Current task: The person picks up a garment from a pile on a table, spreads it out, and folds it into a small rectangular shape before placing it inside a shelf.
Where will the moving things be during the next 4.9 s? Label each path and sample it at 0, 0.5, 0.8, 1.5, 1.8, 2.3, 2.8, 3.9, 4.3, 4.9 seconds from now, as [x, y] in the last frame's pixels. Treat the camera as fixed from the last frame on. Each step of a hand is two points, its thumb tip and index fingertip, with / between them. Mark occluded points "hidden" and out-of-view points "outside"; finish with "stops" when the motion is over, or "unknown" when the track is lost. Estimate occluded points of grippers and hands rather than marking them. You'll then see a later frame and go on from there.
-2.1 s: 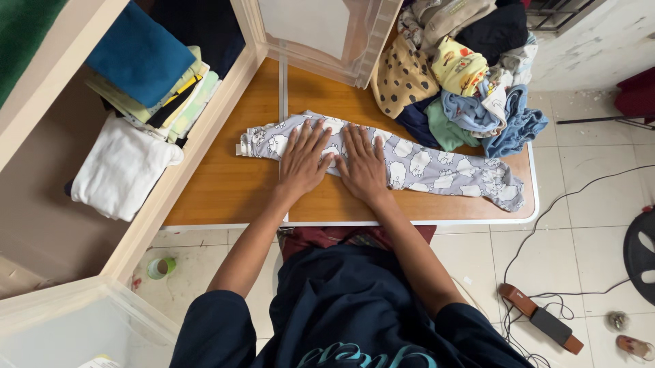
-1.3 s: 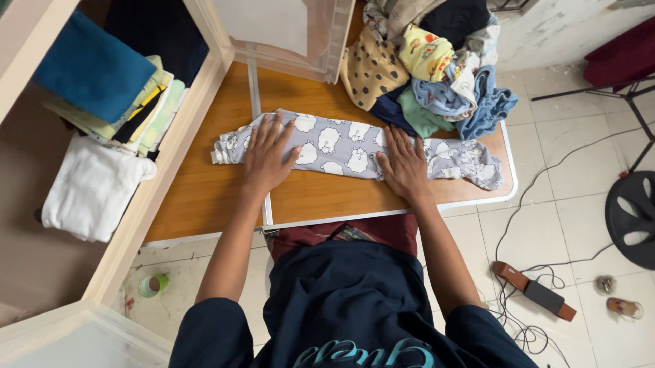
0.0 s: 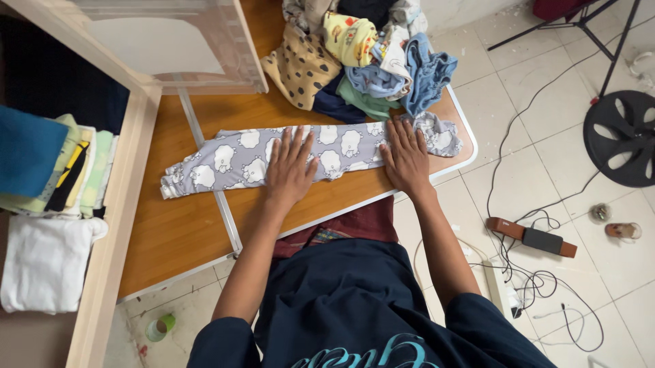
grey pants with white cartoon print: [313, 153] [313, 153] [313, 153] [300, 157] [300, 158] [306, 158] [313, 160] [285, 165] stops
left hand: [317, 160]/[310, 133] [302, 169]/[298, 141] [323, 157]/[313, 133] [367, 125]/[361, 126] [366, 124]/[360, 124] [382, 139]/[377, 138] [394, 158]/[393, 135] [343, 140]/[349, 142] [334, 149]/[340, 141] [321, 154]/[317, 145]
right hand: [383, 146]/[390, 120] [413, 134]/[419, 117] [423, 137]/[433, 125] [436, 125]/[439, 123] [426, 134]/[438, 132] [452, 127]/[454, 129] [451, 118]/[453, 119] [360, 149]/[354, 130] [362, 162]/[367, 142] [374, 167]/[366, 154]

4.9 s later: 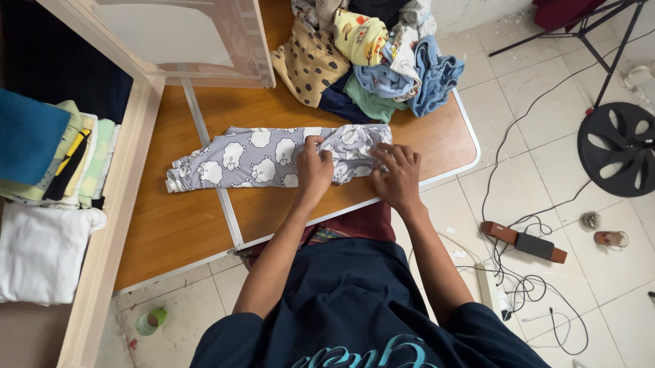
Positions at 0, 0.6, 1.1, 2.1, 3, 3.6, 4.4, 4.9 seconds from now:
grey pants with white cartoon print: [287, 156] [284, 156] [283, 156] [275, 158] [267, 160] [267, 160] [276, 160] [302, 160]
left hand: [325, 150]/[321, 140] [323, 156]/[315, 134] [347, 171]/[333, 148] [307, 154]/[313, 149] [291, 153]/[270, 133] [300, 164]/[291, 138] [310, 164]/[301, 154] [323, 148]/[331, 161]
right hand: [377, 166]/[371, 152] [363, 162]/[362, 139] [383, 144]/[394, 150] [330, 135]/[339, 130] [311, 169]/[311, 143] [311, 174]/[310, 142] [341, 150]/[348, 150] [330, 142]/[343, 132]

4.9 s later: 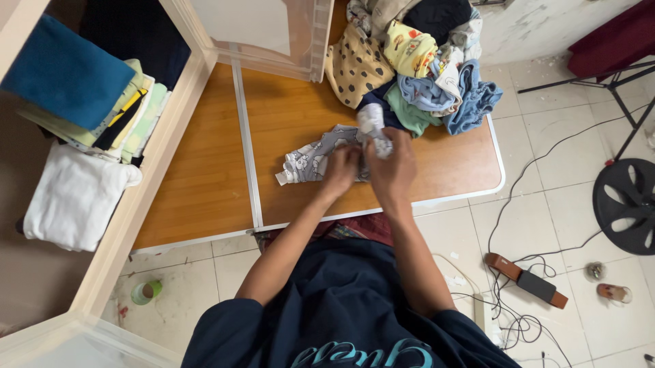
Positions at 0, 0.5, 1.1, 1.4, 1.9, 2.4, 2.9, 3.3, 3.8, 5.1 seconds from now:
grey pants with white cartoon print: [338, 153] [333, 150] [326, 154] [323, 156] [327, 155] [333, 160] [331, 161] [308, 164] [258, 169] [3, 244]
left hand: [357, 146]/[362, 161] [318, 136]/[324, 146] [310, 162]/[294, 134] [311, 156]/[299, 137] [320, 160]/[289, 160] [331, 165]/[303, 160] [323, 162]/[320, 157] [303, 157]/[297, 153] [246, 166]/[245, 161] outside
right hand: [371, 139]/[386, 132] [312, 176]/[321, 152] [340, 155]/[339, 138] [329, 158]/[336, 133] [342, 148]/[364, 140] [344, 152]/[354, 149] [343, 151]/[346, 146] [319, 151]/[322, 146] [266, 153]/[271, 147] outside/[3, 201]

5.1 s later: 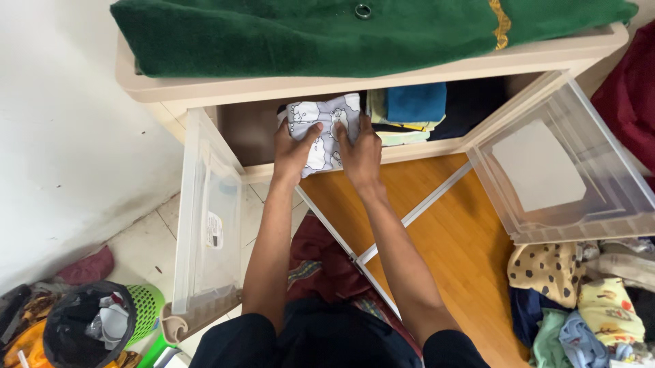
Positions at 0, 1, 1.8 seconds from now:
left hand: [321, 125]/[312, 114] [318, 109]/[298, 90] [323, 126]/[316, 102]
right hand: [338, 124]/[353, 118] [348, 130]/[340, 94] [329, 131]/[341, 109]

